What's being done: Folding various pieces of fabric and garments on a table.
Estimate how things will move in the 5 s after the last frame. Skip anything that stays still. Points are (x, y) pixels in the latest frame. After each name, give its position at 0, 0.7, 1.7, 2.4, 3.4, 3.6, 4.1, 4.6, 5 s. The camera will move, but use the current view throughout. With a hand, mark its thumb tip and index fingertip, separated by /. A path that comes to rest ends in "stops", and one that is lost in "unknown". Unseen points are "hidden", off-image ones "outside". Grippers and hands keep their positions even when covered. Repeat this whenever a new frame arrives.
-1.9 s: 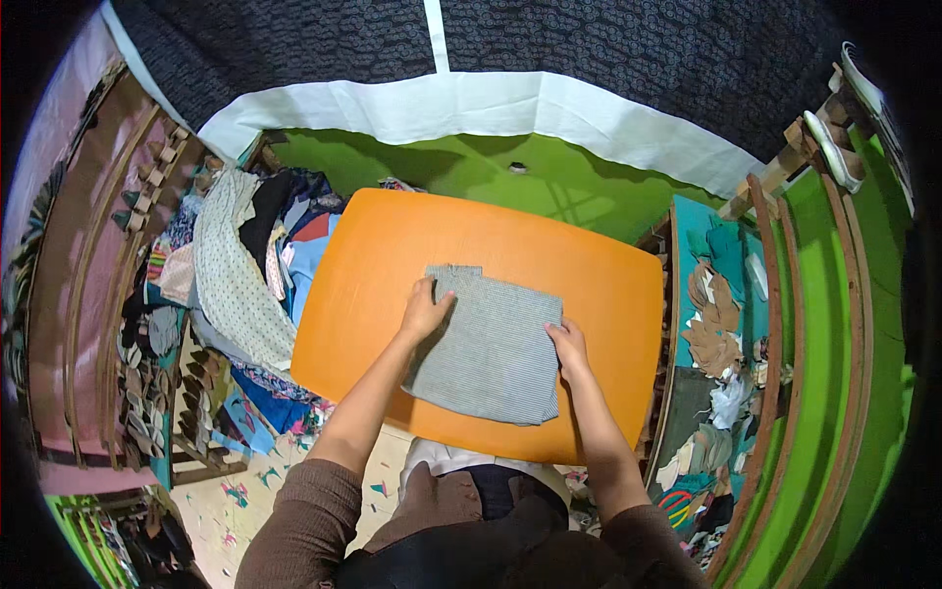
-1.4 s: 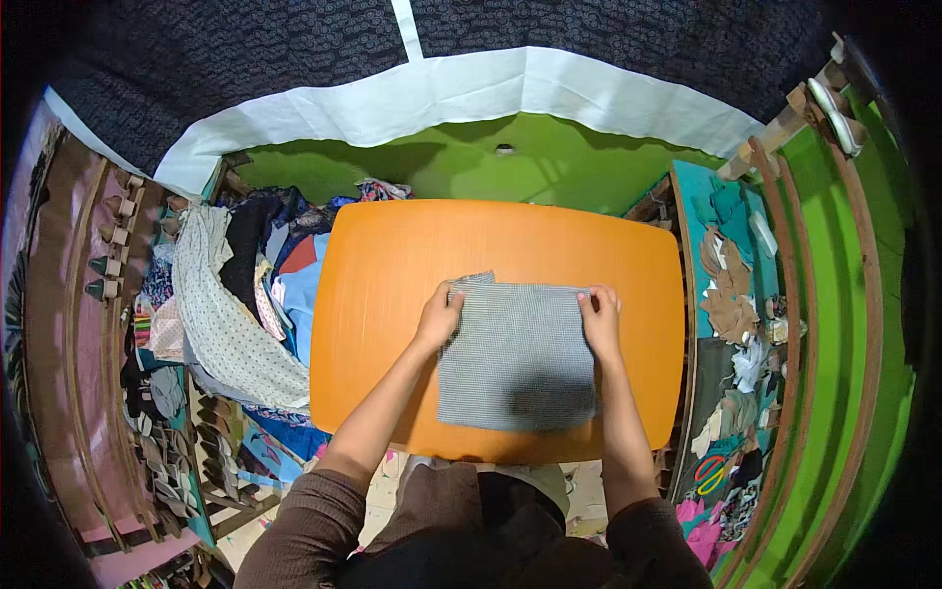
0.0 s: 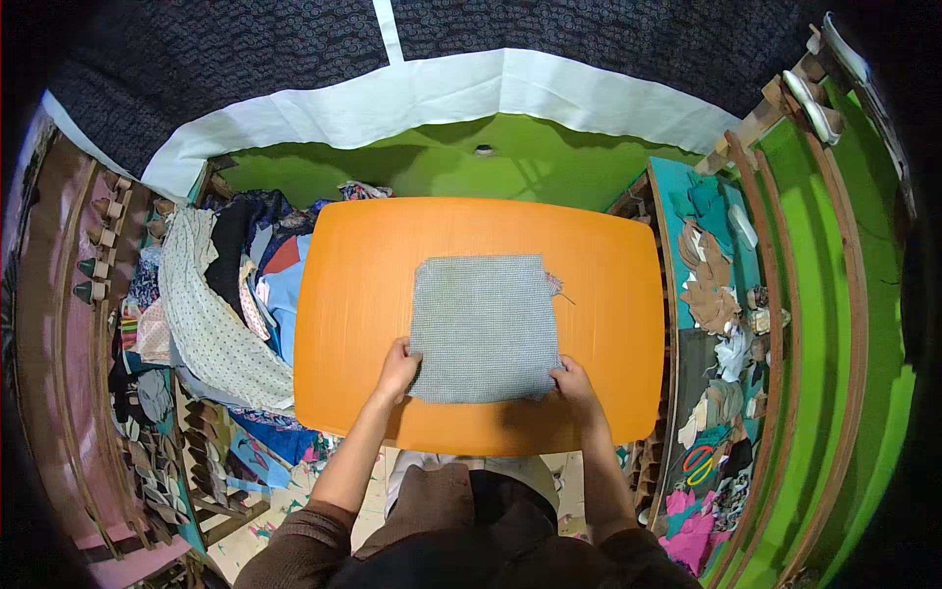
folded gray checked cloth: (484, 328) (486, 340) outside hidden hidden hidden hidden hidden hidden
left hand: (423, 350)/(418, 337) (456, 347)/(457, 336) outside/(678, 586) unknown
right hand: (547, 369)/(549, 356) (528, 370)/(523, 353) outside unknown

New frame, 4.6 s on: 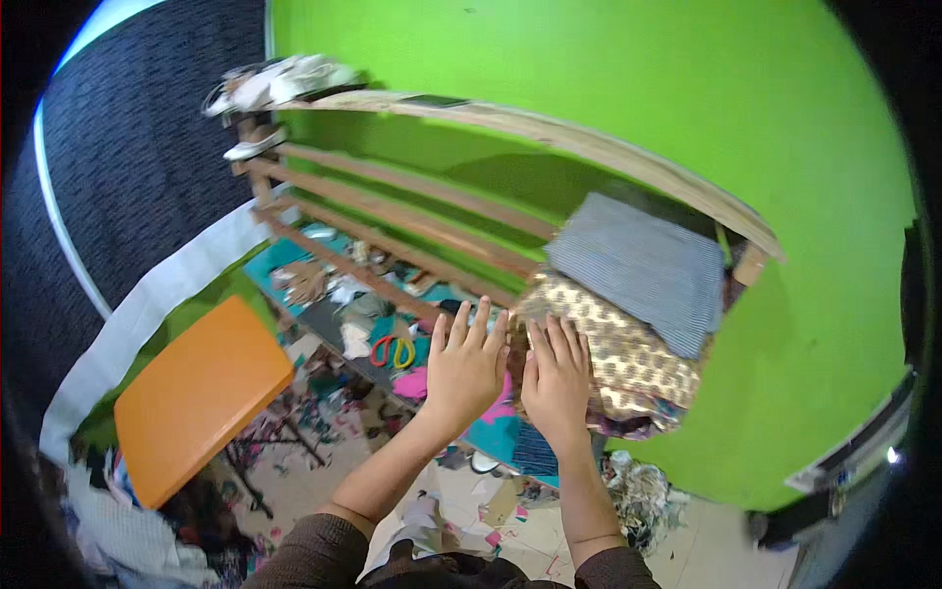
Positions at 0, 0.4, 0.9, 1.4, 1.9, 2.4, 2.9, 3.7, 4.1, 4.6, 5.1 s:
white polka-dot garment: (121, 533) (121, 533) (121, 533) (121, 533) (121, 533) (121, 533) (107, 521) (96, 520) (89, 515) (151, 517) (169, 461)
left hand: (497, 350)/(498, 314) (319, 458)/(301, 436) (213, 575)/(197, 566) outside (145, 565)/(141, 567) (131, 561)/(129, 563) (130, 546)/(121, 545) (113, 538)/(111, 535) (103, 536)/(87, 519) (134, 523)/(130, 505) (134, 458)/(130, 451)
right hand: (527, 356)/(529, 325) (329, 459)/(313, 434) (213, 570)/(197, 550) outside/(172, 582) (141, 554)/(130, 540) (127, 538)/(124, 528) (126, 539)/(122, 530) (105, 512)/(105, 504) (103, 509)/(99, 506) (135, 464)/(127, 455) (188, 374)/(174, 353)

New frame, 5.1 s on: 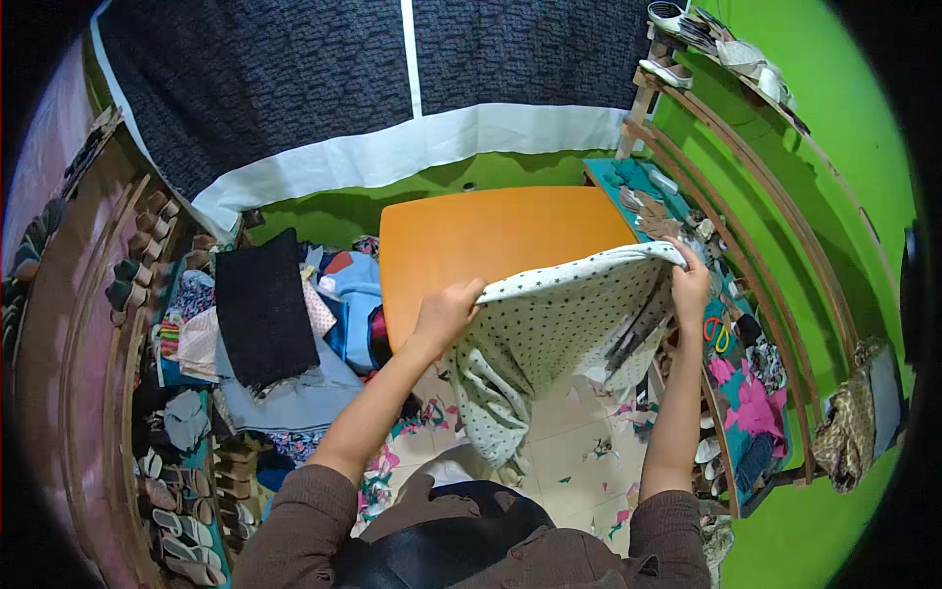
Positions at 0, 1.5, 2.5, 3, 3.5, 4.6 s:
white polka-dot garment: (548, 331) (502, 289) (504, 295) (523, 276) (511, 280) (524, 259)
left hand: (479, 301)/(479, 290) (496, 265)/(490, 265) (438, 257)/(429, 267) (478, 189)/(471, 197) (494, 298)/(468, 299) (490, 283)/(497, 289)
right hand: (675, 270)/(667, 239) (599, 216)/(599, 217) (561, 222)/(558, 219) (520, 256)/(519, 255) (526, 275)/(527, 278) (523, 301)/(523, 303)

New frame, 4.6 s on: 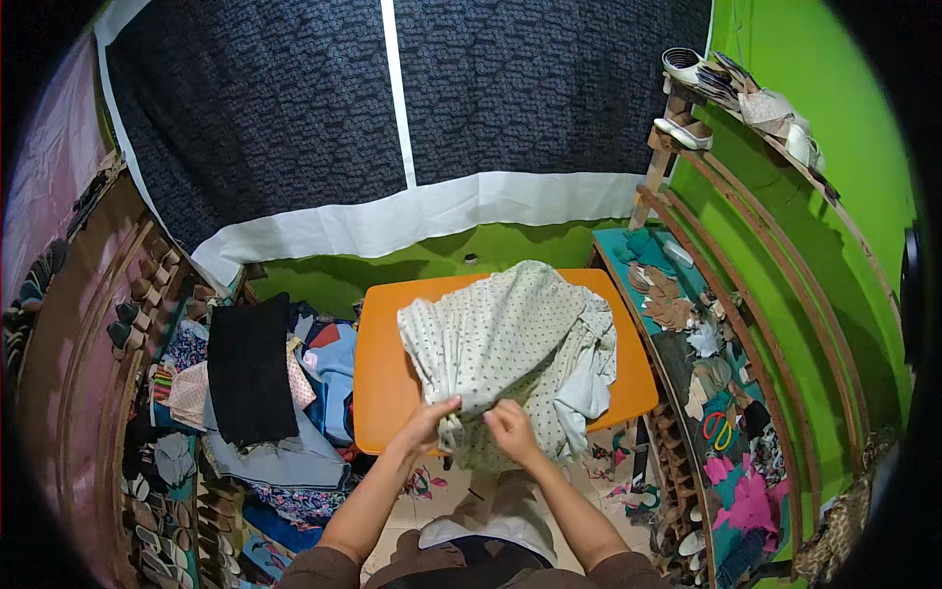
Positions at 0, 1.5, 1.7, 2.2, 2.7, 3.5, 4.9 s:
white polka-dot garment: (512, 353) (518, 353) (518, 352) (515, 365) (512, 389) (589, 501) (539, 555)
left hand: (455, 399)/(466, 401) (505, 294)/(503, 282) (523, 312)/(534, 289) (522, 373)/(530, 359) (522, 472)/(524, 464) (570, 473)/(593, 460) (512, 532)/(515, 509)
right hand: (491, 418)/(492, 418) (537, 293)/(539, 291) (538, 317)/(533, 310) (571, 346)/(569, 337) (569, 417)/(569, 408) (691, 449)/(695, 448) (614, 476)/(614, 463)

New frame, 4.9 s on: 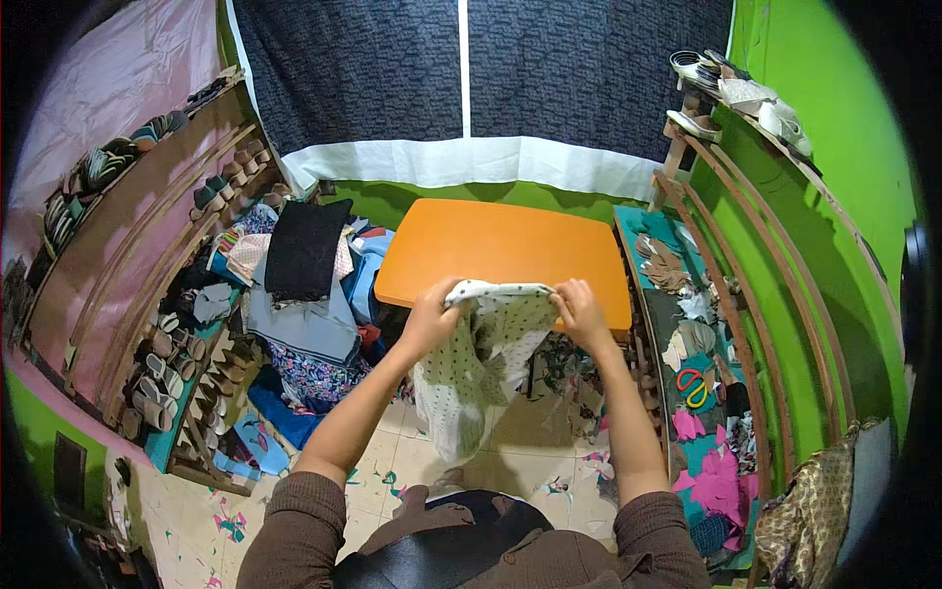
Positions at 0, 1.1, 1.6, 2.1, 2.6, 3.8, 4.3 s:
white polka-dot garment: (478, 353) (483, 326) (531, 318) (500, 351) (542, 308) (535, 303) (492, 291)
left hand: (459, 303)/(465, 282) (462, 286)/(461, 267) (473, 342)/(474, 337) (505, 283)/(508, 264) (468, 320)/(468, 313) (444, 307)/(453, 299) (396, 220)/(398, 203)
right hand: (550, 298)/(554, 294) (512, 244)/(498, 231) (591, 209)/(574, 187) (534, 242)/(520, 228) (608, 198)/(581, 169) (659, 196)/(641, 159) (686, 237)/(684, 215)

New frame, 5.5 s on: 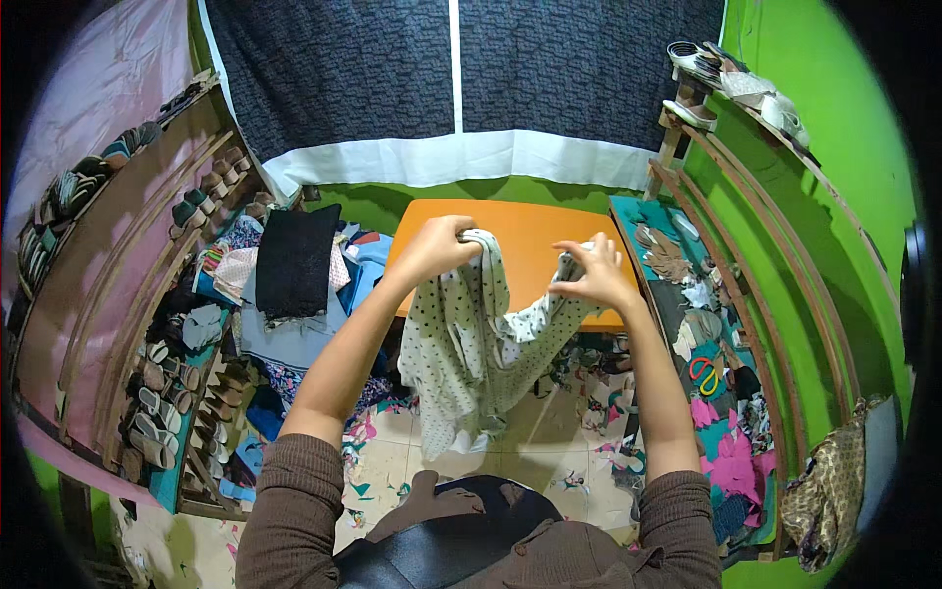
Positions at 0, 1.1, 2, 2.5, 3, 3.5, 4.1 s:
white polka-dot garment: (478, 339) (530, 252) (519, 220) (512, 232) (506, 258) (506, 276) (516, 247)
left hand: (477, 245)/(473, 239) (421, 168)/(423, 156) (418, 144)/(415, 142) (425, 157)/(424, 153) (398, 260)/(401, 251) (454, 234)/(452, 232) (451, 191)/(443, 197)
right hand: (555, 291)/(563, 254) (647, 182)/(653, 171) (611, 186)/(613, 182) (598, 192)/(598, 183) (647, 273)/(650, 257) (606, 267)/(608, 265) (593, 211)/(599, 215)

